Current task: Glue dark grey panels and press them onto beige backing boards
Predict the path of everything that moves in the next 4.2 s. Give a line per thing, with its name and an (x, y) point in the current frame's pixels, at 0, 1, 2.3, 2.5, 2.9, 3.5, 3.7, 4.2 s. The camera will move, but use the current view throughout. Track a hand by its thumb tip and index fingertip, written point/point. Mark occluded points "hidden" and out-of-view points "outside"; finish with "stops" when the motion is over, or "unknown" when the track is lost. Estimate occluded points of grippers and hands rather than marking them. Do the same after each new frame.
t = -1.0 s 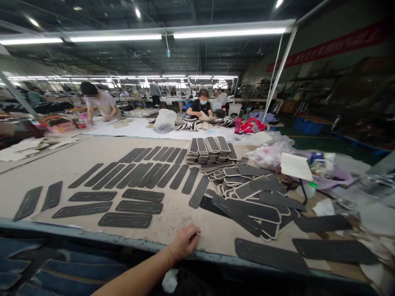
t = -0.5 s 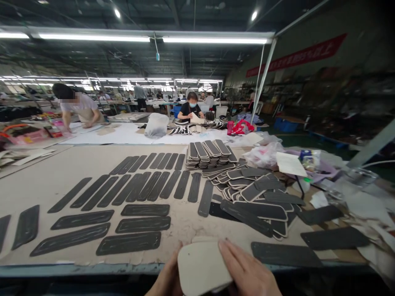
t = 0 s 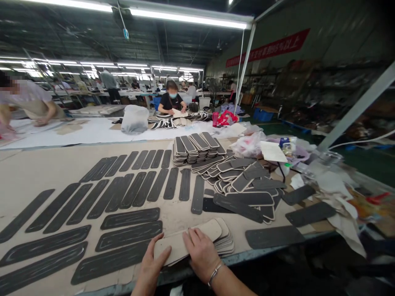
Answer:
stack of beige backing boards: (196, 242) (198, 240) (205, 247) stops
beige backing board: hidden hidden (206, 232) (206, 226) (205, 220) stops
left hand: (168, 244)/(163, 234) (183, 262)/(183, 228) (181, 247)/(184, 227) (188, 235)/(187, 225) (184, 221)/(181, 223) (176, 229)/(178, 228) (188, 240)/(187, 225) (192, 274)/(191, 234)
right hand: (188, 253)/(183, 235) (228, 249)/(211, 226) (228, 249)/(220, 220) (224, 240)/(218, 219) (220, 230)/(216, 217) (221, 232)/(215, 214) (224, 230)/(219, 212) (232, 267)/(220, 231)

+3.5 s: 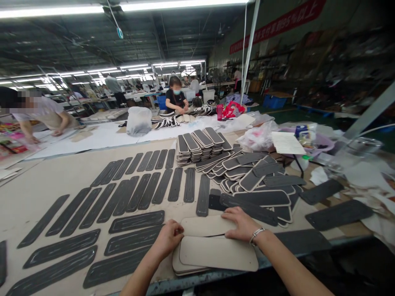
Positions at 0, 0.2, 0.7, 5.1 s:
left hand: (180, 234)/(183, 232) (192, 248)/(190, 230) (197, 284)/(196, 240) (155, 203)/(156, 207)
right hand: (228, 237)/(221, 217) (231, 235)/(225, 215) (242, 277)/(227, 236) unknown

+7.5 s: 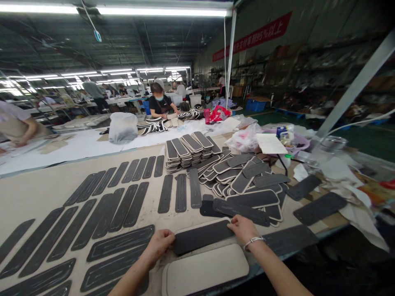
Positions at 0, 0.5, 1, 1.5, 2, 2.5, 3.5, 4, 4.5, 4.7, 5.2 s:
left hand: (178, 234)/(173, 241) (177, 239)/(175, 239) (175, 237)/(177, 229) (174, 234)/(176, 231) (174, 234)/(176, 231) (174, 234)/(174, 232) (172, 236)/(175, 233) (178, 247)/(182, 251) (176, 248)/(180, 253) stops
right hand: (231, 224)/(232, 225) (230, 223)/(232, 228) (230, 222)/(232, 228) (230, 222)/(232, 226) (231, 222)/(232, 226) (230, 222)/(232, 226) (230, 222)/(232, 226) (231, 222)/(231, 224) (231, 223)/(230, 224) (232, 219)/(233, 222) (197, 229)/(200, 234)

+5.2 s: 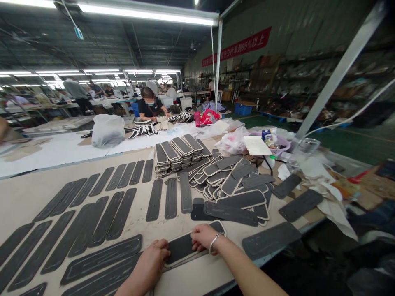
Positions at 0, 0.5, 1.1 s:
beige backing board: (190, 244) (190, 246) (198, 247)
dark grey panel: (188, 244) (190, 243) (193, 236)
left hand: (164, 257)/(167, 265) (161, 259)/(167, 244) (169, 245)/(168, 244)
right hand: (187, 235)/(190, 240) (209, 222)/(212, 227) (225, 224)/(226, 216)

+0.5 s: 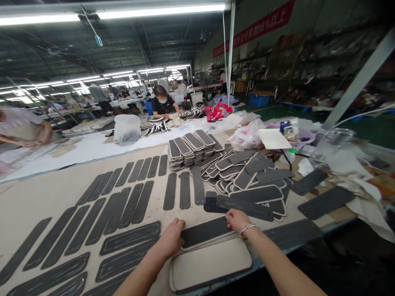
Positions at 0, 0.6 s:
left hand: (179, 242)/(184, 230) (187, 231)/(185, 230)
right hand: (223, 214)/(226, 220) (239, 216)/(241, 210)

